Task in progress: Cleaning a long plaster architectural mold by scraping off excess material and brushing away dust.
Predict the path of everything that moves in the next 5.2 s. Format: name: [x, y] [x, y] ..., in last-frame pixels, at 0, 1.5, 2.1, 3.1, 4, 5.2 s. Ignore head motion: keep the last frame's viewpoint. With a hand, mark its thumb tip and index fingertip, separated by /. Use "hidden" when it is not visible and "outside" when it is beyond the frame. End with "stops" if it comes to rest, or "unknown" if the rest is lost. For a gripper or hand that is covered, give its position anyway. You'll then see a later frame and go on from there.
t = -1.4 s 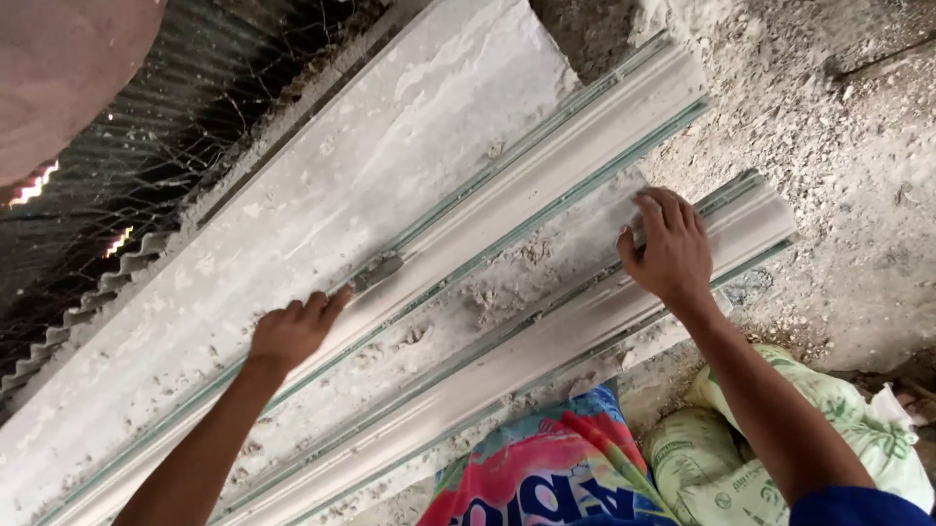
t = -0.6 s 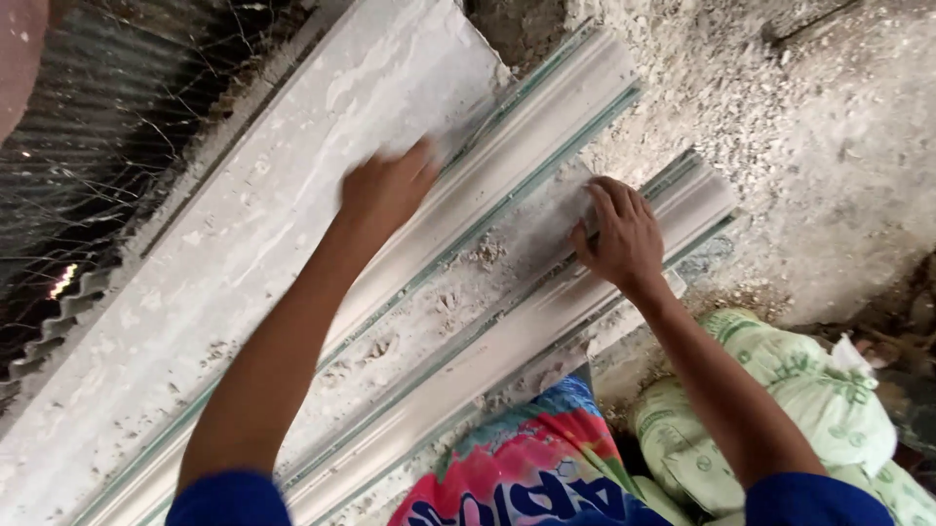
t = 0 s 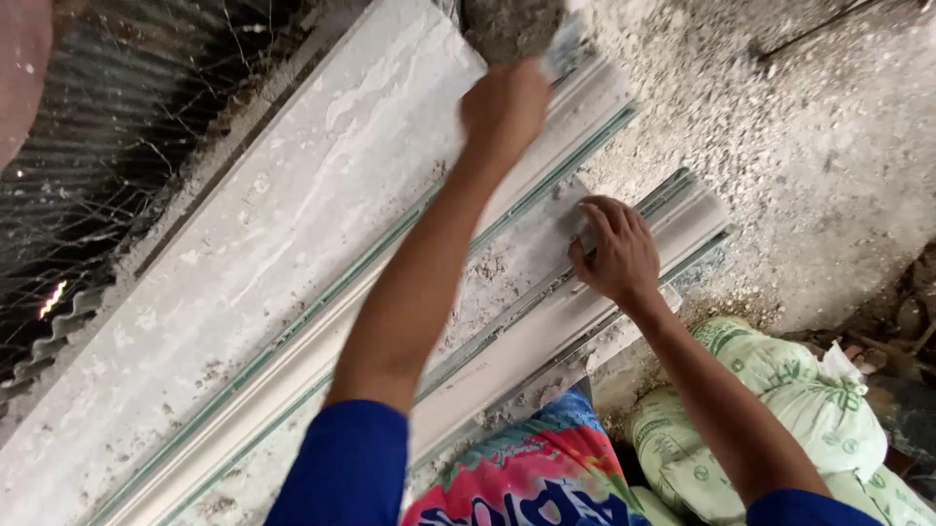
metal putty knife with purple and yellow handle: [559, 58] [569, 48] hidden [314, 453] outside outside
left hand: [539, 80]/[539, 88] [557, 72]/[552, 88] [416, 108]/[415, 120] [333, 483]/[330, 464] outside outside
right hand: [574, 240]/[580, 206] [572, 239]/[581, 199] [571, 238]/[579, 208] [568, 256]/[562, 240] outside outside

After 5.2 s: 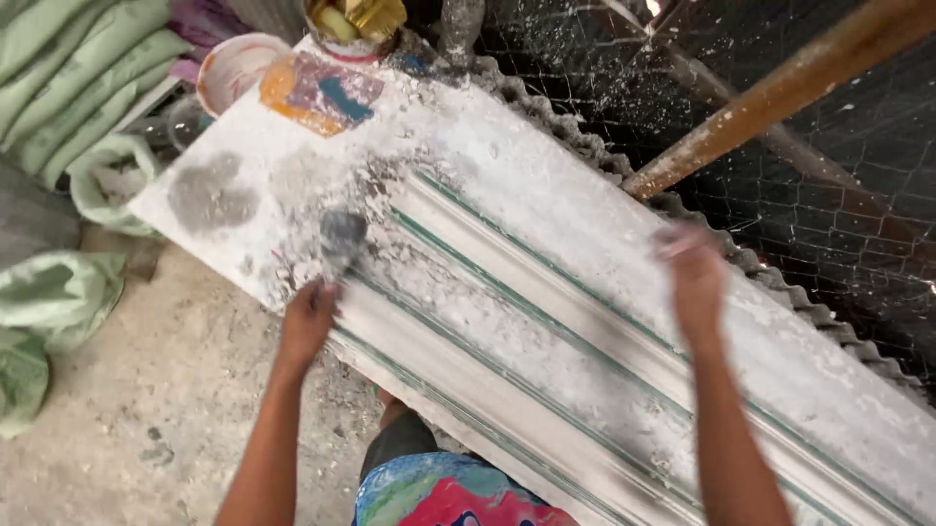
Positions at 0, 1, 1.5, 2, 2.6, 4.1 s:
metal putty knife with purple and yellow handle: [338, 251] [313, 124] stops
green hand brush: hidden outside [835, 171] [366, 212] [351, 191] [583, 220]
left hand: [329, 289]/[327, 284] [318, 153]/[306, 135] [465, 263]/[474, 239] [350, 245]/[342, 268] [344, 193]/[333, 177] [577, 233]/[600, 202]
right hand: [671, 245]/[657, 252] outside [790, 205]/[783, 179] [502, 350]/[514, 341] [545, 372]/[552, 360] [579, 408]/[597, 396]

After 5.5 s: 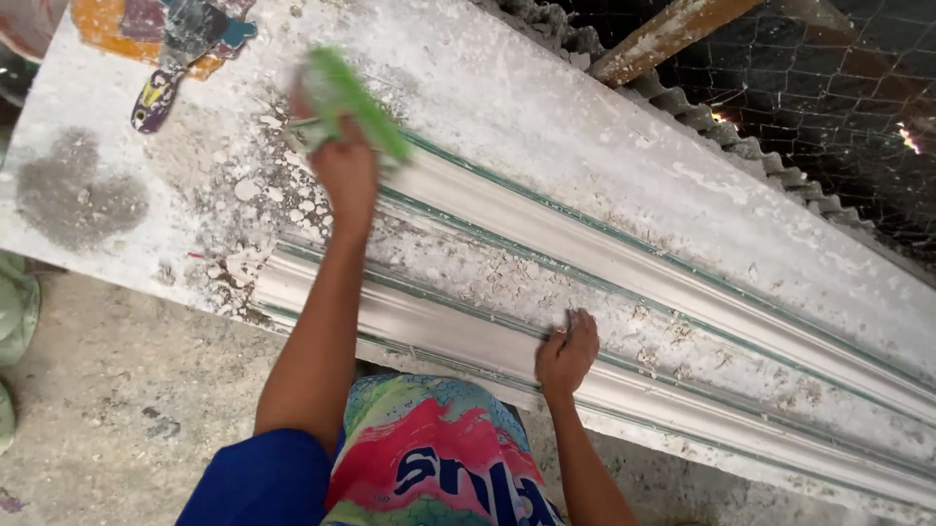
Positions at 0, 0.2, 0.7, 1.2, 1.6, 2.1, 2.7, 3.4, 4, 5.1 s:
green hand brush: [348, 107] [532, 212] [406, 242] [405, 249] [589, 355] [358, 334] [371, 359] [580, 424] [477, 347] [530, 275]
left hand: [365, 113]/[374, 154] [525, 228]/[518, 221] [415, 257]/[407, 267] [397, 250]/[398, 240] [578, 355]/[572, 327] [355, 362]/[359, 362] [307, 405]/[327, 360] [587, 452]/[575, 422] [483, 354]/[460, 347] [508, 309]/[522, 284]
right hand: [565, 327]/[574, 309] [565, 329]/[576, 311] [651, 380]/[656, 353] [678, 378]/[694, 355] [651, 391]/[653, 364] [622, 431]/[608, 417] [594, 436]/[584, 432] [657, 442]/[626, 427] [747, 450]/[735, 428] [727, 395]/[747, 378]

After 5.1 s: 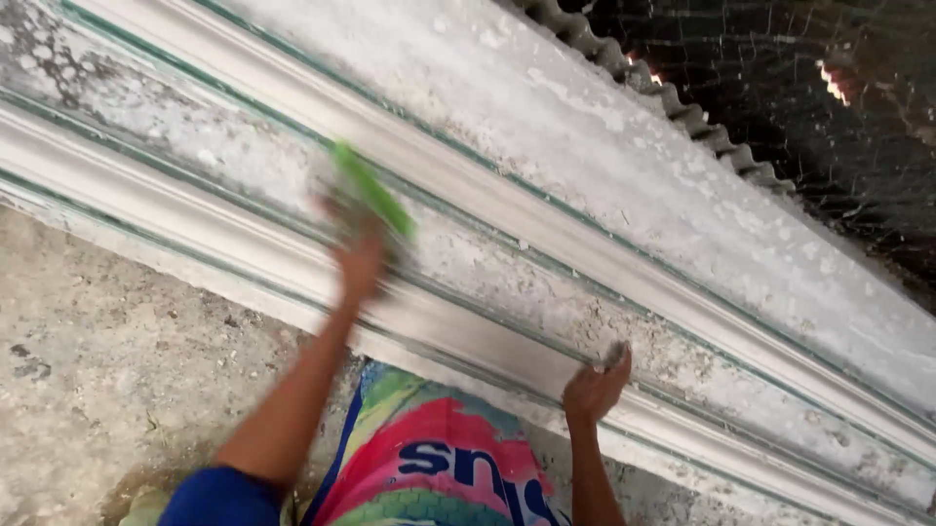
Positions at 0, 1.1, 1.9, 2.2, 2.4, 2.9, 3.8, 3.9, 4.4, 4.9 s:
green hand brush: [366, 194] hidden [555, 79] [502, 12] [494, 127] [563, 151] [789, 291] [765, 265] [626, 276] [446, 211]
right hand: [602, 360]/[628, 343] [616, 345]/[634, 332] [619, 349]/[635, 330] [619, 353]/[640, 338] [612, 357]/[631, 340] [794, 393]/[807, 376] [802, 333]/[821, 314] [807, 335]/[823, 315] [799, 336]/[813, 317] [778, 402]/[791, 380]

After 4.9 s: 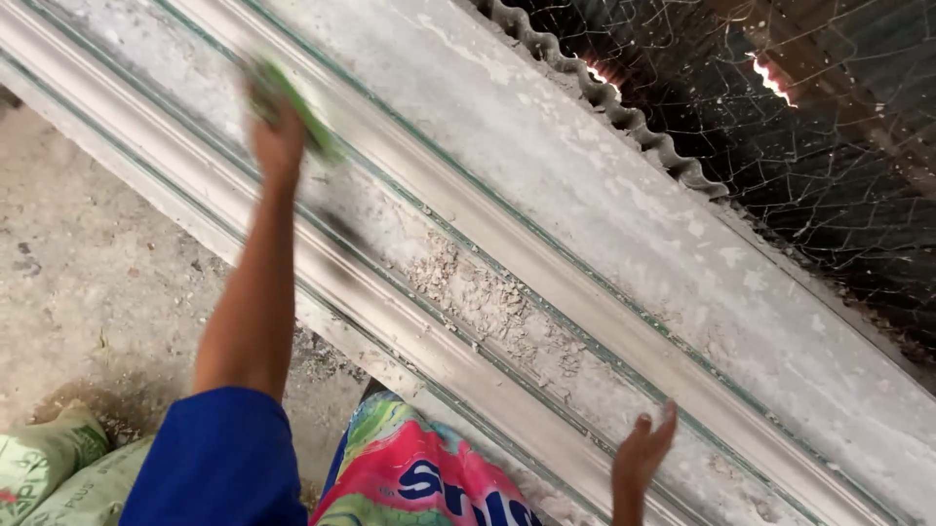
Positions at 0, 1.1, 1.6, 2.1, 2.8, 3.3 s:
green hand brush: [288, 108] [351, 205] [498, 376] [430, 405] [421, 412] [407, 381]
left hand: [302, 115]/[283, 80] [349, 248]/[353, 230] [472, 376]/[478, 367] [412, 459]/[419, 431] [411, 443]/[413, 447] [403, 426]/[401, 411]
right hand: [646, 418]/[673, 400] [563, 461]/[588, 446] [513, 495]/[529, 481] [496, 508]/[494, 495] outside/[529, 508] outside

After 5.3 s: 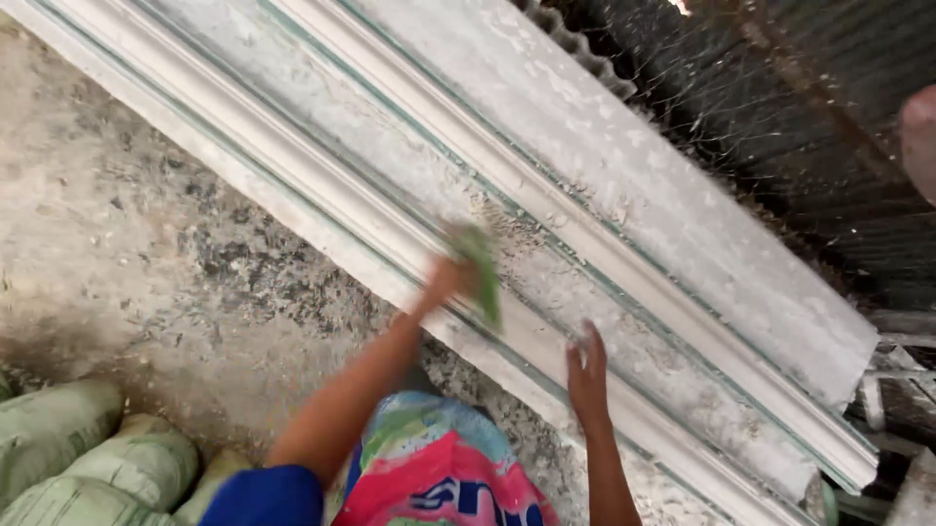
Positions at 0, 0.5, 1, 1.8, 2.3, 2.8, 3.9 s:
green hand brush: [475, 273] [402, 193] [352, 91] [422, 133] [478, 107] [563, 184] [708, 228]
left hand: [457, 250]/[454, 253] [400, 233]/[404, 228] [383, 167]/[385, 165] [415, 121]/[400, 99] [455, 114]/[444, 106] [549, 165]/[541, 166] [721, 244]/[718, 213]
right hand: [569, 339]/[582, 320] [578, 335]/[596, 315] [572, 334]/[596, 315] [604, 325]/[625, 313] [606, 328]/[619, 315] [604, 332]/[620, 319] [588, 338]/[598, 317]

